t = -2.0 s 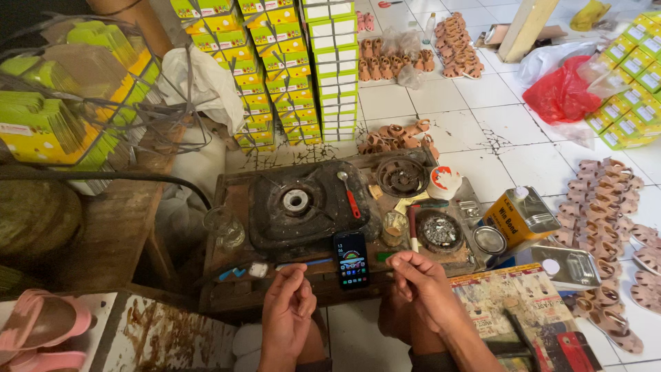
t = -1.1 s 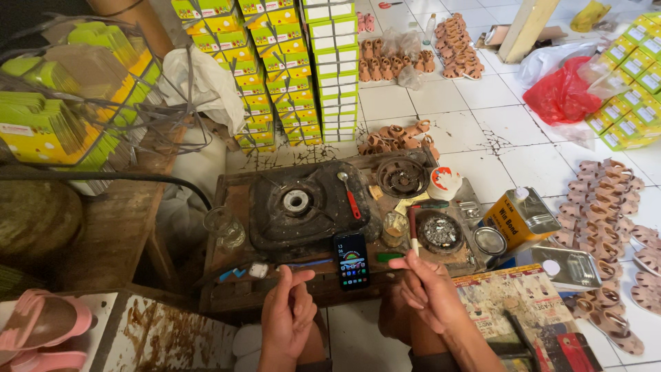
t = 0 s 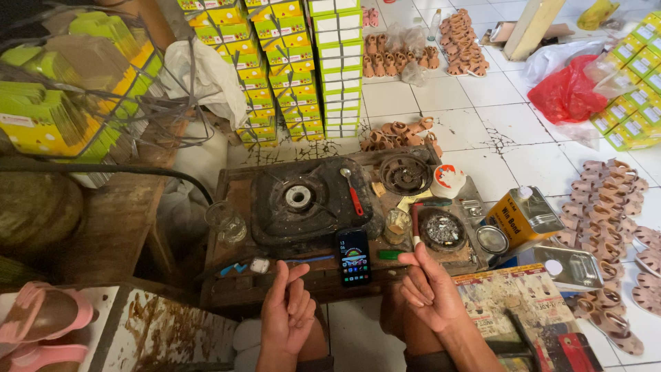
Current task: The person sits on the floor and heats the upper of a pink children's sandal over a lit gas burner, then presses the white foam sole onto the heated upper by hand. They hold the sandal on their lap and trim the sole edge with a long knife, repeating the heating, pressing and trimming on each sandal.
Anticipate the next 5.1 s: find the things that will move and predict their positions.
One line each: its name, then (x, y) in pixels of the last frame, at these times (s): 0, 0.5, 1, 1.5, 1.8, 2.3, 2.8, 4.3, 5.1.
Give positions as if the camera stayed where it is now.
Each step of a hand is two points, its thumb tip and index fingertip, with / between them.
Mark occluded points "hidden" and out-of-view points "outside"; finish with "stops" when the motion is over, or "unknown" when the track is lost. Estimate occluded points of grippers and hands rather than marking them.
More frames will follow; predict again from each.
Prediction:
pink children's sandal on a brown last: (45, 313) (45, 313) (45, 313) (45, 313) (45, 313) (45, 313) (45, 313) (45, 313) (62, 299)
white foam sole: hidden hidden hidden (253, 321) (253, 321) (253, 321) (253, 321) (269, 336) (262, 354)
left hand: (276, 269)/(305, 267) (279, 271)/(309, 271) (281, 269)/(306, 261) (304, 265)/(316, 262) (295, 270)/(310, 267) (318, 270)/(332, 270) (324, 266)/(337, 268) (257, 334)/(254, 323) (286, 356)/(275, 371)
right hand: (426, 248)/(404, 261) (426, 251)/(404, 261) (402, 224)/(382, 240) (371, 171)/(377, 169) (374, 180)/(378, 182) (378, 189)/(376, 178) (375, 190)/(374, 178) (355, 203)/(356, 202) (95, 315)/(75, 270)

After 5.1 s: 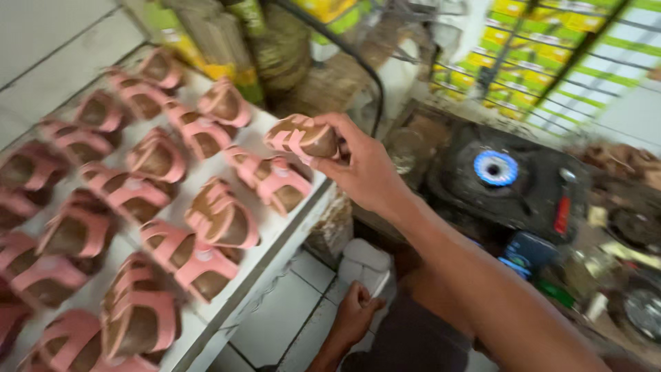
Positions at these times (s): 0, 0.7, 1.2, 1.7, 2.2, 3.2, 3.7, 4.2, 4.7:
pink children's sandal on a brown last: (305, 139) (574, 311) (591, 332) (572, 328) (588, 325) (501, 151) (496, 141) (484, 136) (575, 277)
white foam sole: (366, 277) (371, 292) (509, 140) (482, 144) (511, 141) (503, 354) (458, 284) (460, 246) (471, 281)
left hand: (386, 294)/(368, 297) (378, 287)/(373, 267) (507, 146)/(502, 109) (476, 144)/(468, 129) (502, 161)/(505, 121) (489, 359)/(494, 338) (450, 255)/(461, 248) (430, 214)/(466, 214) (441, 239)/(480, 238)
right hand: (313, 166)/(316, 121) (631, 307)/(564, 278) (644, 327)/(586, 291) (622, 325)/(558, 298) (638, 317)/(586, 288) (496, 153)/(515, 146) (491, 147)/(510, 144) (476, 130)/(497, 132) (632, 269)/(593, 229)

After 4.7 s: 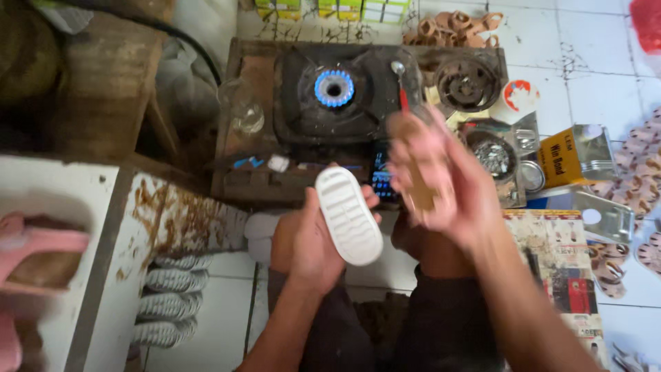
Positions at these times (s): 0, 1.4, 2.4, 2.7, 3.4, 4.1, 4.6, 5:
pink children's sandal on a brown last: (421, 170) (419, 368) outside outside outside outside outside outside
white foam sole: (348, 216) (392, 325) (394, 362) (392, 360) (395, 365) outside outside outside
left hand: (306, 191)/(342, 169) (375, 345)/(391, 308) outside/(391, 347) outside/(389, 345) outside/(395, 355) outside outside outside
right hand: (457, 143)/(424, 117) outside/(445, 338) outside outside outside outside outside outside

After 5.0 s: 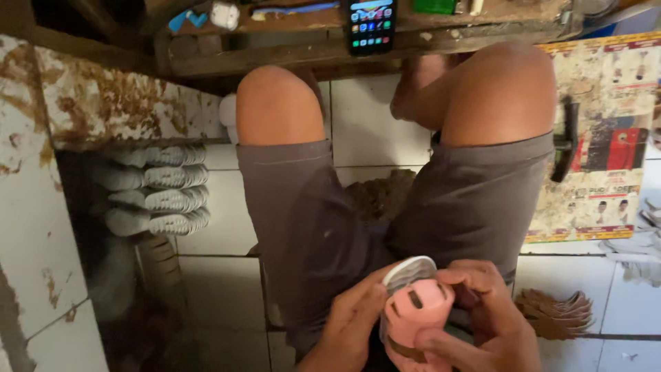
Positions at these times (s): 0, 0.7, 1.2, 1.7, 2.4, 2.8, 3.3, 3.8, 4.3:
pink children's sandal on a brown last: (416, 320) (411, 320) (408, 317) (387, 193) (408, 107) (398, 155) (378, 235) (394, 241) (393, 259)
white foam sole: (405, 277) (399, 278) (398, 284) (419, 189) (399, 131) (404, 196) (410, 214) (414, 206) (425, 253)
dark metal cobbler's hammer: (566, 141) (566, 141) (566, 141) (566, 141) (566, 141) (566, 141) (566, 141) (566, 141) (553, 141)
left hand: (382, 283)/(409, 269) (367, 288)/(394, 281) (399, 333)/(395, 283) (393, 196)/(375, 120) (435, 135)/(423, 71) (430, 205)/(420, 144) (350, 214)/(377, 160) (414, 263)/(403, 183) (406, 288)/(396, 222)
right hand: (425, 342)/(445, 276) (415, 337)/(436, 279) (403, 332)/(418, 245) (380, 256)/(419, 182) (443, 139)/(450, 110) (447, 198)/(393, 197) (414, 283)/(428, 201) (444, 250)/(438, 212) (563, 118)/(612, 125)

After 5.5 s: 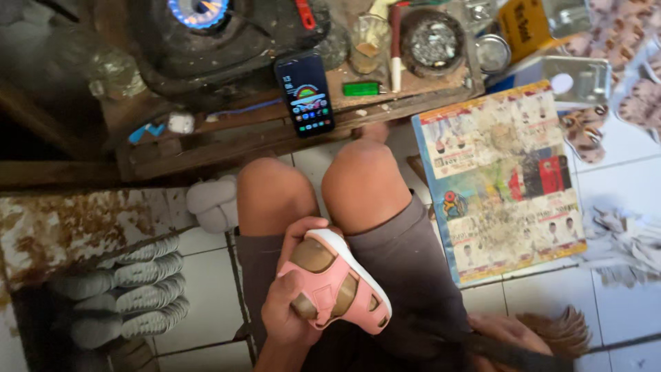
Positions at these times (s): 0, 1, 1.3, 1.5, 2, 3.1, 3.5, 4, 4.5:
pink children's sandal on a brown last: (333, 284) (346, 286) (355, 289) (354, 289) (351, 281) (345, 288) (410, 343) (379, 309) (371, 294)
white foam sole: (356, 267) (370, 270) (382, 273) (376, 270) (375, 266) (374, 271) (414, 310) (388, 285) (388, 276)
dark metal cobbler's hammer: (496, 349) (501, 207) (472, 257) (462, 251) (476, 274) (485, 315) (541, 303) (460, 227) (468, 231)
left hand: (291, 277)/(320, 226) (312, 267)/(337, 222) (338, 276)/(354, 230) (334, 274)/(354, 229) (329, 264)/(354, 224) (293, 246)/(329, 215) (365, 327)/(409, 317) (400, 338)/(382, 287) (387, 310)/(386, 281)
right hand: (479, 326)/(488, 311) (471, 194)/(445, 180) (436, 256)/(406, 240) (419, 266)/(396, 249) (424, 299)/(405, 275) (456, 345)/(416, 323) (519, 314)/(459, 295) (443, 262)/(410, 266) (443, 284)/(409, 276)

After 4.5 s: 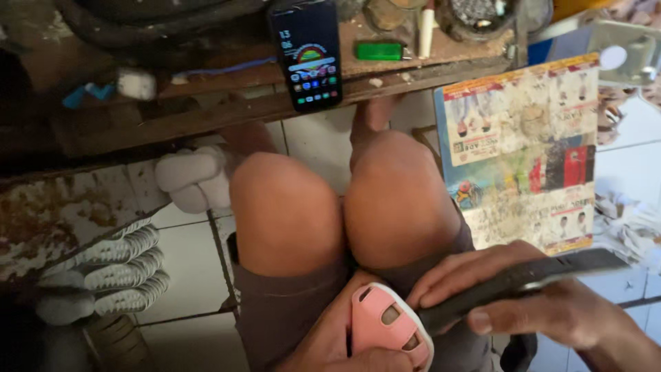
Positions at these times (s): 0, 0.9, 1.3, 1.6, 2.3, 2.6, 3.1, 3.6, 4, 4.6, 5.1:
pink children's sandal on a brown last: (386, 329) (377, 315) (374, 326) (372, 318) (367, 316) (369, 311) (373, 314) (376, 308) (374, 301) (388, 315) (400, 316)
white foam sole: (407, 308) (411, 295) (405, 300) (405, 293) (401, 279) (401, 274) (407, 283) (402, 275) (392, 273) (396, 286) (403, 288)
dark metal cobbler's hammer: (522, 277) (531, 358) (526, 341) (524, 368) (502, 367) (511, 352) (537, 327) (535, 307) (531, 291) (543, 265) (550, 288)
left hand: (409, 358)/(402, 308) (370, 299)/(379, 267) (349, 286)/(377, 271) (354, 277)/(376, 265) (371, 299)/(367, 268) (375, 300)/(370, 267) (380, 307)/(374, 261) (394, 317)/(387, 274) (407, 329)/(389, 286) (421, 345)/(399, 294) (427, 341)/(404, 279)
right hand: (478, 330)/(432, 309) (470, 366)/(442, 330) (486, 368)/(442, 338) (462, 366)/(441, 328) (452, 358)/(435, 320) (457, 347)/(440, 305) (475, 341)/(450, 305) (477, 330)/(440, 301) (474, 323)/(434, 294) (480, 318)/(440, 292) (474, 327)/(444, 309)

